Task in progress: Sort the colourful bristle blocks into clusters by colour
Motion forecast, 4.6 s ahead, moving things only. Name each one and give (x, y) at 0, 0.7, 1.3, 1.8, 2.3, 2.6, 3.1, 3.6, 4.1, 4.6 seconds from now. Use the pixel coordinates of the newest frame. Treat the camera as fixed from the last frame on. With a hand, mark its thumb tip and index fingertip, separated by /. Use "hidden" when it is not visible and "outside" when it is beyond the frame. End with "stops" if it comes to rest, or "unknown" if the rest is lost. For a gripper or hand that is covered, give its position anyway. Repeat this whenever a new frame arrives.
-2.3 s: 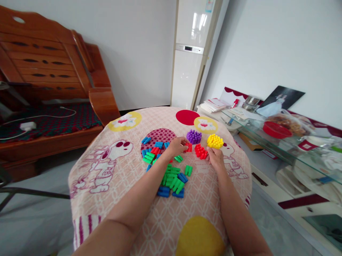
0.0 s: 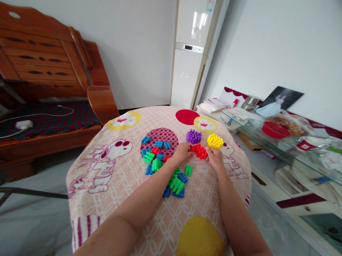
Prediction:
red bristle block: (156, 151) (165, 149) (173, 147) (196, 158) (192, 158) (193, 153) (193, 151) hidden hidden hidden
left hand: (191, 152)/(192, 147) (155, 151)/(154, 145) (171, 146)/(176, 142) (190, 157)/(199, 156) (190, 157)/(191, 157) (193, 155)/(193, 154) (191, 156)/(189, 156) (192, 154)/(189, 150) (194, 156)/(194, 147) (195, 156)/(194, 145)

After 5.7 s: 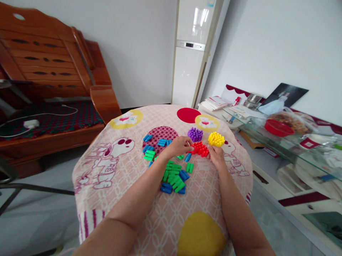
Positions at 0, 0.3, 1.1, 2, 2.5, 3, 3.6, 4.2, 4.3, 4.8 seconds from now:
red bristle block: (150, 176) (150, 176) (150, 176) (154, 178) (152, 166) (142, 151) (202, 152) hidden hidden hidden
left hand: (192, 149)/(192, 148) (191, 146)/(190, 144) (196, 154)/(197, 153) (157, 182)/(157, 176) (153, 167)/(156, 166) (145, 146)/(146, 145) (201, 155)/(204, 154) (194, 159)/(194, 138) (194, 159)/(194, 139) (196, 156)/(196, 142)

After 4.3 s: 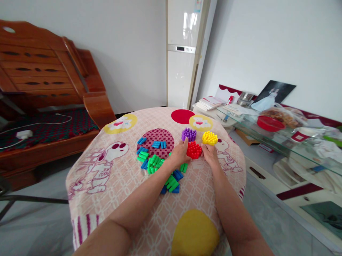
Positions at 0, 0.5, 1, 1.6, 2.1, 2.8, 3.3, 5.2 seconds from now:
green bristle block: (173, 185) (173, 185) (173, 185) (173, 185) (171, 189) (200, 169) (223, 151) (220, 152)
left hand: (188, 158)/(188, 139) (190, 156)/(190, 142) (181, 148)/(182, 137) (152, 139)/(152, 136) (153, 140)/(153, 137) (153, 139)/(155, 137) (155, 138)/(156, 135) (215, 151)/(215, 150)
right hand: (202, 144)/(202, 153) (201, 144)/(201, 152) (203, 144)/(202, 151) (207, 150)/(205, 155) (170, 195)/(172, 182) (205, 169)/(206, 176) (223, 152)/(224, 154) (225, 147)/(220, 153)

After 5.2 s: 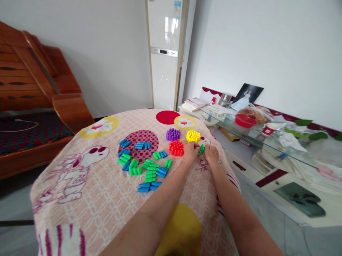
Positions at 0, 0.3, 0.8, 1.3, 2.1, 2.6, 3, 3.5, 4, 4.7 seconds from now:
green bristle block: hidden (148, 164) (148, 164) (148, 164) (145, 160) (195, 148) (197, 149) hidden hidden hidden
green bristle block: (124, 159) (124, 159) (124, 159) (124, 159) (124, 159) (124, 159) (124, 159) (124, 159) (124, 163) (193, 148)
left hand: (198, 148)/(198, 147) (199, 147)/(200, 148) (200, 154)/(201, 149) (200, 146)/(200, 139) (144, 160)/(147, 158) (193, 152)/(192, 150) (197, 154)/(194, 148) (192, 152)/(190, 144) (128, 159)/(122, 154) (192, 150)/(192, 148)

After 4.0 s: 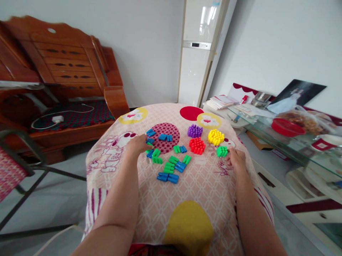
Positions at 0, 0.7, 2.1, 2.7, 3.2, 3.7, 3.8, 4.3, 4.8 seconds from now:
green bristle block: (148, 149) (215, 148) hidden hidden hidden hidden hidden hidden hidden
green bristle block: (157, 160) (157, 160) (161, 154) (226, 154) (228, 155) (226, 154) hidden hidden hidden
green bristle block: (169, 168) (169, 168) (169, 168) (169, 168) (169, 168) (169, 168) (169, 168) (170, 167) (203, 147)
left hand: (152, 147)/(147, 141) (213, 150)/(214, 148) (161, 156)/(163, 156) (222, 156)/(223, 153) (224, 154)/(226, 153) (221, 155)/(223, 151) (214, 155)/(215, 153) (168, 168)/(170, 163) (195, 147)/(195, 145)

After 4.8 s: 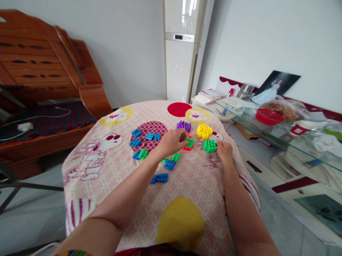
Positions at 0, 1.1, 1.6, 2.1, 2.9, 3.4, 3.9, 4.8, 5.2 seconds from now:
green bristle block: (190, 143) (208, 144) hidden hidden hidden hidden hidden hidden hidden
green bristle block: (143, 154) (143, 154) (143, 154) (143, 155) (154, 148) (191, 141) (205, 145) hidden hidden
left hand: (182, 143)/(182, 142) (208, 136)/(206, 137) (156, 144)/(155, 142) (149, 145)/(149, 141) (152, 150)/(153, 145) (190, 144)/(192, 139) (201, 142)/(203, 139) (166, 149)/(167, 146) (167, 145)/(167, 145)

